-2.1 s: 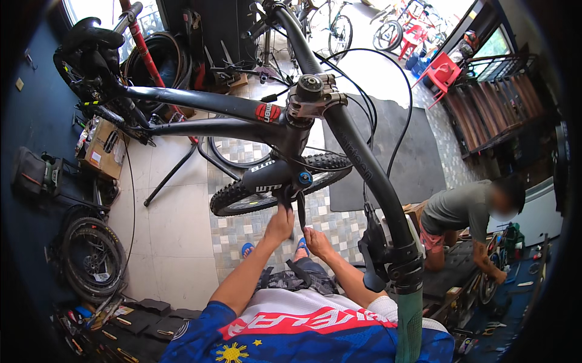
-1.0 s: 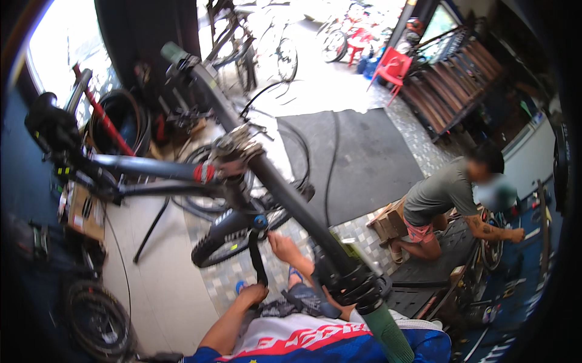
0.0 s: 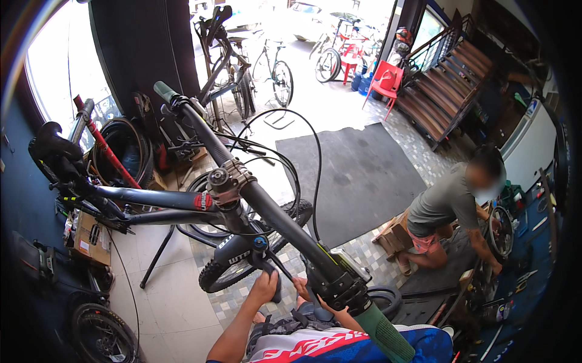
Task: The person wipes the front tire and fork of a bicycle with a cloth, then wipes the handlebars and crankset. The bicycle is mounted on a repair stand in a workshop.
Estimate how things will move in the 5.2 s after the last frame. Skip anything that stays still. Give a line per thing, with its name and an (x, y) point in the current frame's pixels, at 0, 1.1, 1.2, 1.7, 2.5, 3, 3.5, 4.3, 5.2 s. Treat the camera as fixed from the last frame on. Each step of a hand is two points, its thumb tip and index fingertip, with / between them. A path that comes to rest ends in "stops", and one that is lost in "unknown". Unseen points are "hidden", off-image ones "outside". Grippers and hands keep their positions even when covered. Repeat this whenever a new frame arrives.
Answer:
dark grey cloth: (270, 264) (272, 257) (279, 260) (277, 247) (278, 243) (280, 256) (278, 246) (278, 247) (269, 254)
left hand: (275, 273)/(274, 275) (294, 285)/(292, 284) (304, 289)/(304, 285) (277, 260)/(272, 258) (271, 254)/(266, 252) (305, 286)/(302, 283) (277, 262)/(272, 260) (269, 258)/(263, 256) (287, 277)/(280, 278)
right hand: (300, 285)/(301, 284) (291, 255)/(293, 257) (281, 247)/(283, 250) (312, 269)/(315, 274) (312, 271)/(314, 272) (287, 245)/(290, 249) (311, 273)/(313, 277) (310, 274)/(313, 277) (294, 257)/(297, 261)

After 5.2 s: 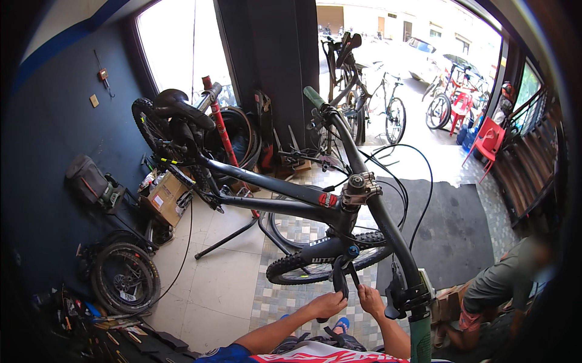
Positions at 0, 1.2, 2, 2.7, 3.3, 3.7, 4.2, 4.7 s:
dark grey cloth: (341, 276) (344, 278) (326, 324) (334, 281) (333, 281) (342, 281) (361, 321) (326, 287)
left hand: (346, 302)/(339, 301) (330, 279)/(325, 275) (318, 330)/(318, 325) (327, 305)/(320, 301) (312, 277)/(294, 241) (314, 274)/(303, 245) (301, 269)/(297, 250) (298, 287)/(293, 269)
right hand: (360, 287)/(361, 292) (351, 317)/(351, 319) (321, 324)/(324, 316) (336, 277)/(352, 268) (340, 276)/(342, 267) (348, 276)/(344, 271) (367, 312)/(363, 313) (335, 275)/(348, 272)

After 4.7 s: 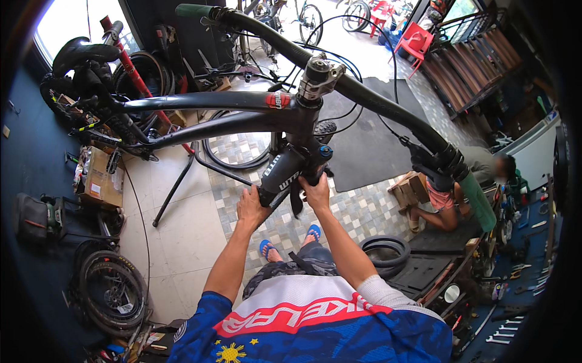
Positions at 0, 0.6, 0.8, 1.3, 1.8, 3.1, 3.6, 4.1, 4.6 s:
dark grey cloth: (298, 196) (332, 181) (325, 204) (265, 209) (295, 172) (289, 166) (276, 187) (289, 172) (302, 159)
bicycle front wheel with fork and handlebar: (293, 170) (290, 173) (289, 175) (285, 173) (288, 175) (288, 175) (288, 175) (291, 172) (287, 158)
left hand: (268, 206)/(255, 189) (278, 226)/(265, 210) (277, 229)/(267, 216) (269, 227)/(284, 214) (258, 142)/(265, 136) (289, 154)/(295, 144) (278, 150)/(285, 137) (266, 130)/(268, 120) (293, 115)/(291, 110)
right hand: (303, 180)/(314, 173) (332, 188)/(334, 183) (333, 199)/(334, 194) (266, 216)/(286, 197) (295, 184)/(311, 163) (286, 173)/(291, 171) (268, 197)/(267, 190) (294, 169)/(301, 164) (301, 138)/(307, 128)

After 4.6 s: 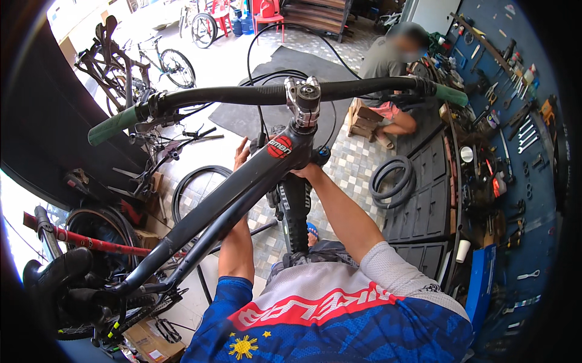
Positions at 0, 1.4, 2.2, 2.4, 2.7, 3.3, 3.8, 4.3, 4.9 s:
dark grey cloth: (293, 178) (268, 211) (272, 210) (268, 225) (269, 216) (270, 225) (277, 210) (265, 217) (264, 222)
left hand: (256, 153)/(249, 150) (265, 226)/(263, 215) (263, 207)/(261, 200) (270, 251)/(270, 246) (266, 237)/(266, 231) (274, 256)/(272, 252) (271, 225)/(268, 213) (267, 241)/(262, 236) (271, 256)/(266, 247)
right hand: (277, 164)/(274, 152) (278, 217)/(281, 216) (275, 240)/(278, 237) (281, 202)/(283, 202) (280, 226)/(283, 226) (281, 203)/(284, 202) (275, 243)/(282, 240) (281, 230)/(290, 230) (276, 215)/(287, 215)

